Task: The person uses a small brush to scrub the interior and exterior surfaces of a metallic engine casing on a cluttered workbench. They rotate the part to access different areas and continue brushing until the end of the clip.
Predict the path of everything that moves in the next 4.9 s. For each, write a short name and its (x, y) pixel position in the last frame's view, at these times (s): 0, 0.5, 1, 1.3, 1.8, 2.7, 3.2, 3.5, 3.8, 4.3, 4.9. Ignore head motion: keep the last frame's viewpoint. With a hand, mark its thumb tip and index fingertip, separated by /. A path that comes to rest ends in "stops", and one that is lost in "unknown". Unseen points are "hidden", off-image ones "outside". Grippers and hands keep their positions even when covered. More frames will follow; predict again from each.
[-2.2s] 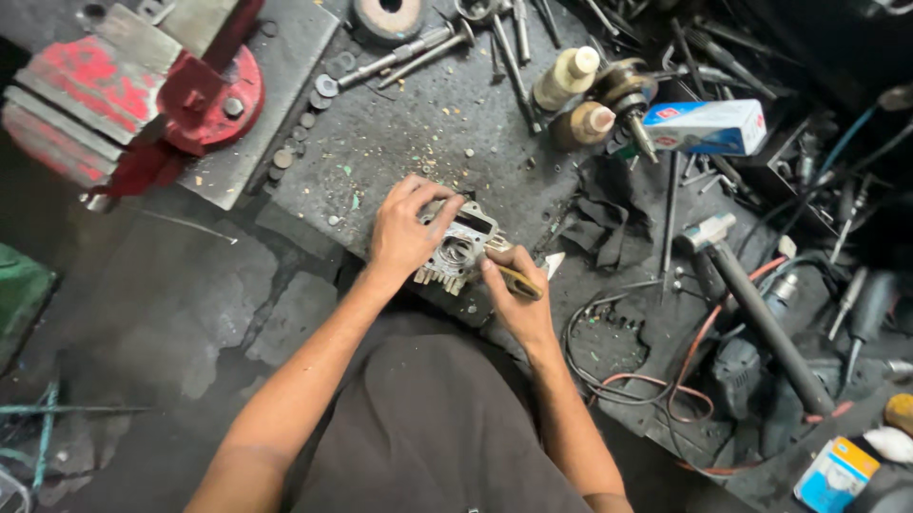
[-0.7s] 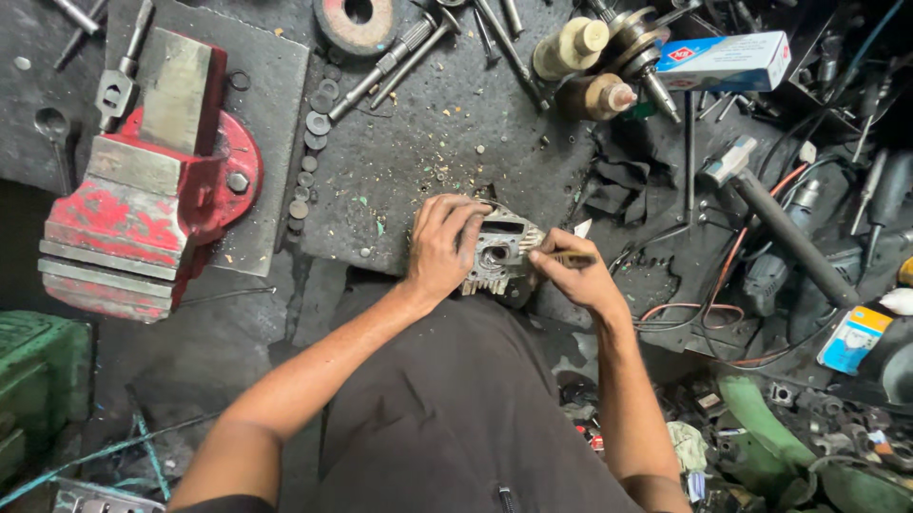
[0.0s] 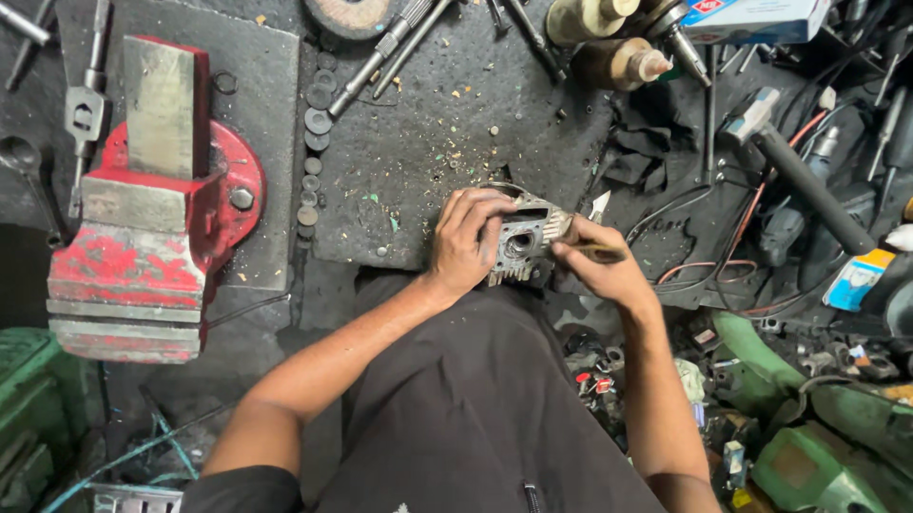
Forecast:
yellow-handled scraper knife: (596, 252) (587, 261) (582, 265) (582, 272) (581, 245) (585, 252) (582, 260) (582, 264) (582, 296) (589, 261) (591, 257)
right hand: (558, 246)/(568, 252) (554, 254)/(554, 256) (551, 256)/(558, 263) (556, 263)/(564, 266) (547, 239)/(550, 250) (547, 242)/(554, 252) (545, 250)/(560, 258) (544, 262)/(548, 258) (543, 281)/(552, 279) (549, 253)/(557, 259) (551, 251)/(561, 257)

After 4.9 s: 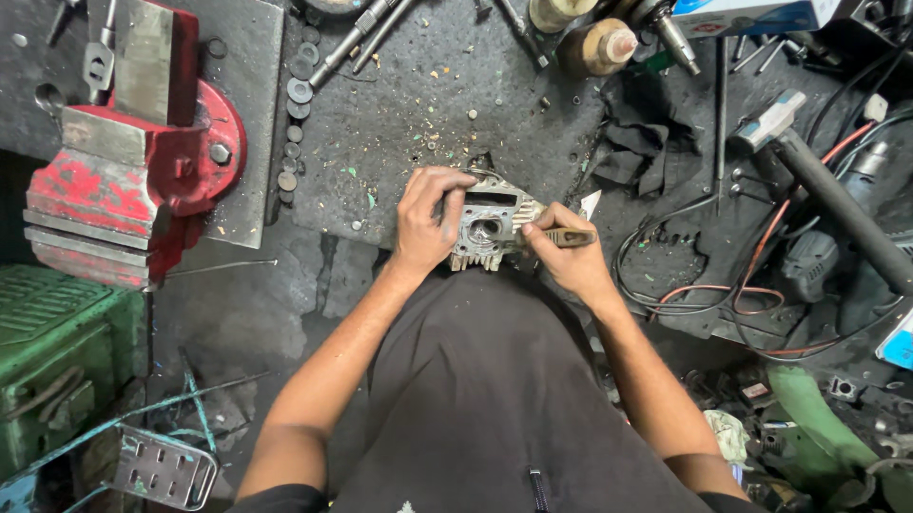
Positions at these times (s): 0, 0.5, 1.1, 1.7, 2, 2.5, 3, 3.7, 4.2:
metal engine cylinder head: (489, 224) (490, 223) (497, 220) (462, 188) (392, 157) (345, 150) (340, 152) (377, 144) (374, 158)
yellow-handled scraper knife: (565, 238) (556, 248) (657, 200) (626, 202) (595, 191) (423, 162) (419, 156) (417, 76) (416, 9)
left hand: (459, 187)/(467, 181) (455, 186)/(465, 181) (492, 186)/(488, 161) (451, 201)/(438, 170) (424, 178)/(402, 130) (367, 96)/(353, 45) (362, 92)/(346, 41) (377, 90)/(367, 42) (371, 96)/(359, 48)
right hand: (524, 229)/(535, 237) (522, 239)/(525, 239) (668, 244)/(668, 197) (633, 214)/(656, 201) (604, 205)/(634, 164) (414, 186)/(415, 164) (410, 175)/(413, 154) (416, 170)/(413, 143) (610, 138)/(641, 92)

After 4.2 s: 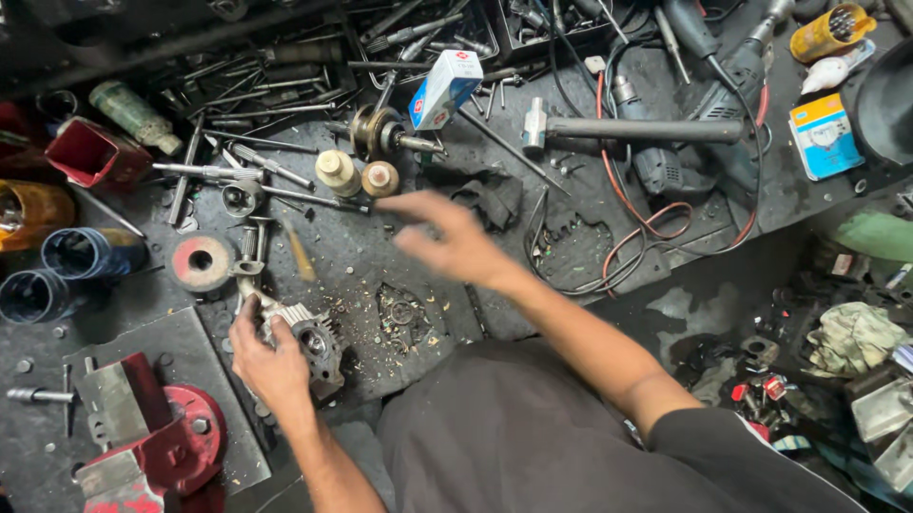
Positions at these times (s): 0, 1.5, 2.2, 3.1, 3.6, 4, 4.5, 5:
metal engine cylinder head: (302, 349) (341, 375) (350, 382) (355, 369) (357, 370) (357, 370) (361, 370) (352, 371)
left hand: (274, 316)/(250, 297) (346, 453)/(330, 437) (371, 421)/(358, 398) (378, 411)/(364, 392) (382, 413)/(369, 395) (377, 413)/(368, 392) (385, 410)/(370, 394) (386, 410)/(367, 397)
right hand: (404, 235)/(394, 203) (371, 330)/(369, 304) (336, 389)/(331, 376) (361, 389)/(326, 381) (365, 392)/(319, 393) (368, 390)/(324, 389) (349, 398)/(328, 388) (339, 393)/(327, 382)

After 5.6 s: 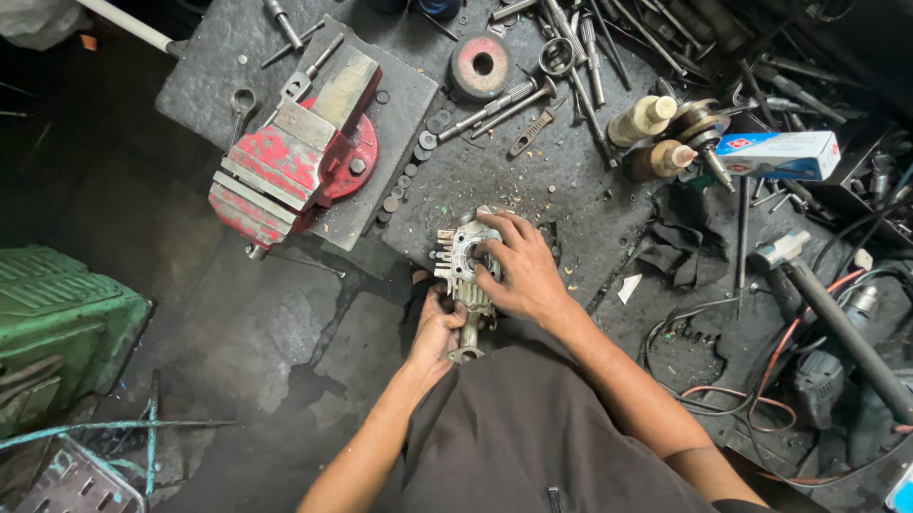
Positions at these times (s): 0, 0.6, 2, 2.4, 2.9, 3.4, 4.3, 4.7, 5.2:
metal engine cylinder head: (472, 259) (474, 265) (473, 264) (476, 260) (477, 264) (477, 264) (467, 246) (465, 241) (466, 229)
small steel engine valve: hidden hidden hidden (645, 127) (495, 225) (478, 238) hidden hidden hidden
left hand: (465, 316)/(456, 283) (469, 320)/(461, 284) (472, 312)/(466, 285) (465, 310)/(461, 281) (468, 310)/(465, 278) (468, 305)/(462, 273) (462, 297)/(463, 266) (460, 293)/(460, 264) (453, 277)/(455, 258)
right hand: (482, 272)/(482, 255) (482, 273)/(483, 255) (478, 276)/(480, 253) (642, 113)/(644, 100) (494, 238)/(504, 229) (481, 238)/(488, 232) (464, 252)/(471, 241) (470, 256)/(474, 242) (473, 274)/(467, 253)

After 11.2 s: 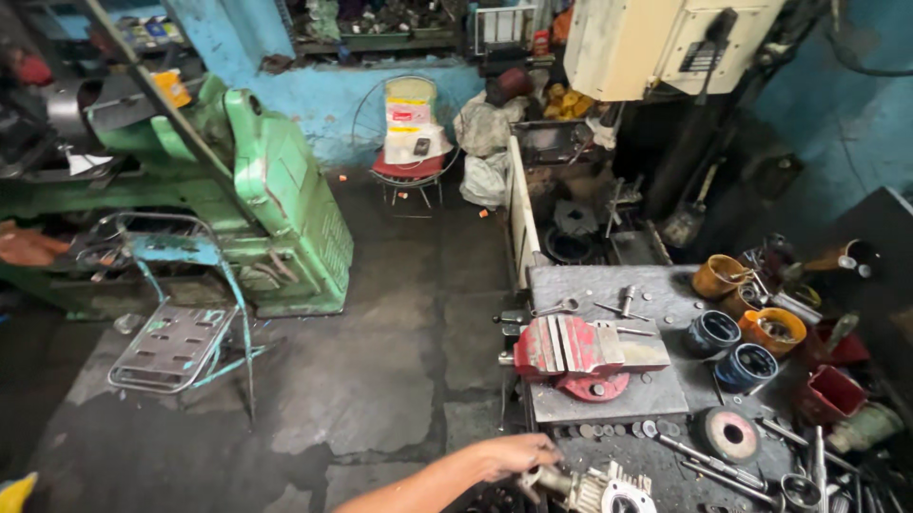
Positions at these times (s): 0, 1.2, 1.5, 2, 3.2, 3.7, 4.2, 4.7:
metal engine cylinder head: (611, 493) outside outside outside outside outside outside outside
left hand: (560, 460)/(562, 465) outside outside outside outside outside outside outside

